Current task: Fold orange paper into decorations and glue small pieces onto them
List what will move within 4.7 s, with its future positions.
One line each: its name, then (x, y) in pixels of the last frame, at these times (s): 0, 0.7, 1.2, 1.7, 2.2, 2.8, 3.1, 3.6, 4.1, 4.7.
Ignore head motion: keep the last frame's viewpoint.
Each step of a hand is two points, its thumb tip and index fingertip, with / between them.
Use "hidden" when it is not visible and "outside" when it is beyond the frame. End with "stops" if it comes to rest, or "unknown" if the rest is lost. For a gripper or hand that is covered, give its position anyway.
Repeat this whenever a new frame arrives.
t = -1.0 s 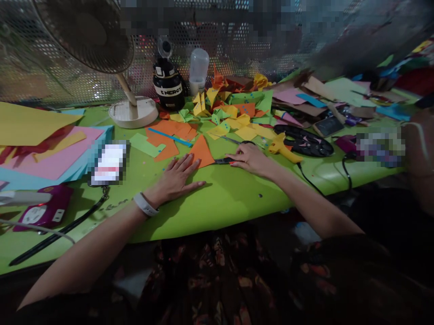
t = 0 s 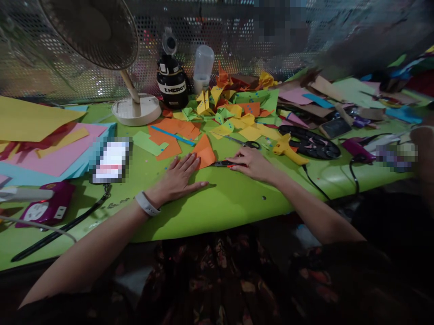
red and black utility knife: (229, 164) (224, 166) (222, 167) (219, 168) (215, 170) (206, 172) (201, 174) (234, 147) (246, 132) (246, 132)
orange paper offcut strip: hidden hidden hidden hidden hidden hidden hidden hidden (201, 159) (216, 119)
left hand: (205, 185)/(203, 157) (205, 184)/(203, 158) (194, 160)/(193, 155) (186, 160)/(199, 157) (185, 161)/(200, 157) (186, 161)/(199, 157) (187, 162)/(200, 158) (189, 157)/(185, 152) (192, 160)/(183, 159) (193, 158)/(188, 149)
right hand: (232, 166)/(225, 161) (227, 168)/(222, 163) (228, 170)/(222, 165) (222, 171)/(216, 165) (220, 174)/(213, 167) (213, 176)/(206, 169) (208, 178)/(202, 171) (229, 151)/(225, 144) (214, 143)/(212, 131) (228, 118)/(223, 119)

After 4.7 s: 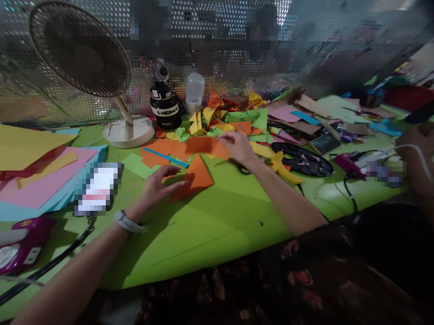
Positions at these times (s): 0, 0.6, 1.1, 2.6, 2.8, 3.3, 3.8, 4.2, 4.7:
orange paper triangle: (196, 176) (197, 176) (195, 179) (200, 201) (198, 193) (197, 194) (187, 176) (181, 164) (185, 180)
orange paper offcut strip: (207, 146) (229, 141) (233, 142) stops
left hand: (186, 183)/(180, 172) (190, 190)/(182, 171) (191, 191)/(182, 163) (192, 203)/(190, 199) (191, 197)/(190, 192) (190, 187)/(183, 201) (170, 168)/(193, 183) (174, 171)/(173, 169) (181, 187)/(181, 187)
right hand: (220, 141)/(215, 142) (236, 132)/(233, 129) (198, 168)/(202, 162) (208, 136)/(213, 143) (203, 141)/(206, 152) (189, 159)/(198, 164) (211, 160)/(206, 159) (225, 177)/(210, 172) (202, 195)/(193, 193)

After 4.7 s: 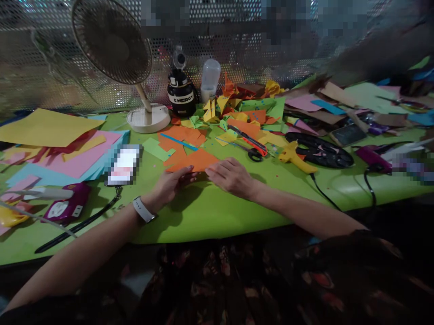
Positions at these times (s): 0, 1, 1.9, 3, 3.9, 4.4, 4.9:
orange paper triangle: (197, 161) (210, 167) (211, 170) (213, 167) (217, 166) (210, 165) (209, 166)
left hand: (193, 167)/(194, 167) (206, 182)/(211, 177) (196, 180)/(192, 182) (216, 207)/(219, 178) (207, 176)/(204, 176) (203, 174)/(198, 175) (192, 170)/(186, 171)
right hand: (212, 175)/(204, 174) (215, 179)/(215, 179) (225, 176)/(228, 177) (235, 174)/(237, 176) (235, 171)/(240, 171) (216, 174)/(220, 174) (216, 174)/(220, 175)

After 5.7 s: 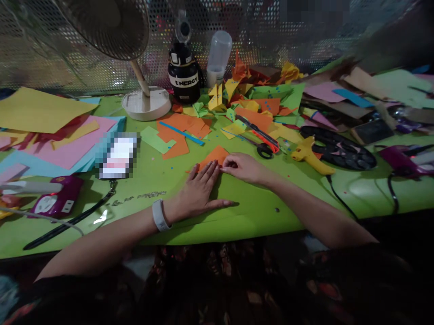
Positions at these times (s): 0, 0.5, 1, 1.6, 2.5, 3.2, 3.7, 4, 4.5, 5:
orange paper triangle: (216, 157) (220, 159) (221, 160) (224, 160) (221, 160) (217, 159) (221, 164) (220, 164) (212, 162) (222, 163)
right hand: (221, 169)/(224, 171) (235, 169)/(240, 171) (237, 165)/(243, 169) (257, 159)/(257, 163) (241, 185)/(243, 164) (222, 190)/(221, 166) (247, 190)/(246, 165) (242, 165)/(245, 161) (210, 175)/(223, 175) (257, 170)/(274, 173)

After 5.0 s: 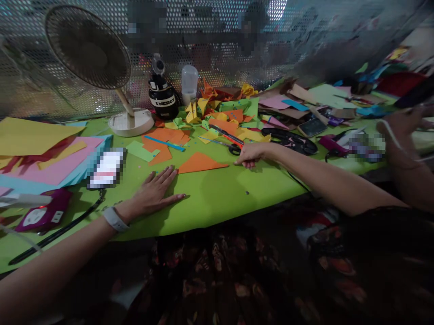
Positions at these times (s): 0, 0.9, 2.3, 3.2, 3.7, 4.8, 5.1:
left hand: (183, 197)/(178, 170) (204, 172)/(191, 176) (188, 174)/(186, 169) (190, 174)/(192, 175) (192, 173)/(189, 176) (212, 194)/(205, 167) (213, 194)/(205, 167)
right hand: (230, 165)/(243, 166) (202, 172)/(215, 173) (210, 171)/(212, 169) (205, 173)/(206, 168) (204, 173)/(207, 173) (213, 168)/(215, 170) (222, 166)/(224, 168)

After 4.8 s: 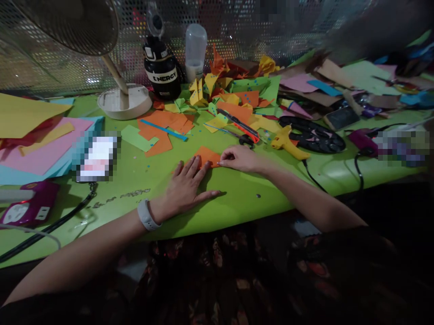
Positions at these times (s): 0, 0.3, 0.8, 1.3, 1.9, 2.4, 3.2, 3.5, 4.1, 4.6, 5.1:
left hand: (218, 194)/(209, 162) (219, 195)/(211, 161) (221, 195)/(213, 162) (220, 193)/(212, 162) (221, 192)/(208, 163) (222, 193)/(206, 164) (222, 197)/(199, 164) (223, 198)/(204, 165) (223, 198)/(206, 164) (222, 197)/(204, 164) (210, 196)/(189, 168)
right hand: (219, 163)/(221, 165) (229, 161)/(231, 163) (223, 167)/(219, 155) (213, 181)/(215, 160) (215, 186)/(214, 163) (215, 187)/(215, 163) (223, 181)/(223, 158) (234, 177)/(237, 155) (208, 170)/(218, 171) (239, 158)/(250, 158) (207, 170)/(221, 170)

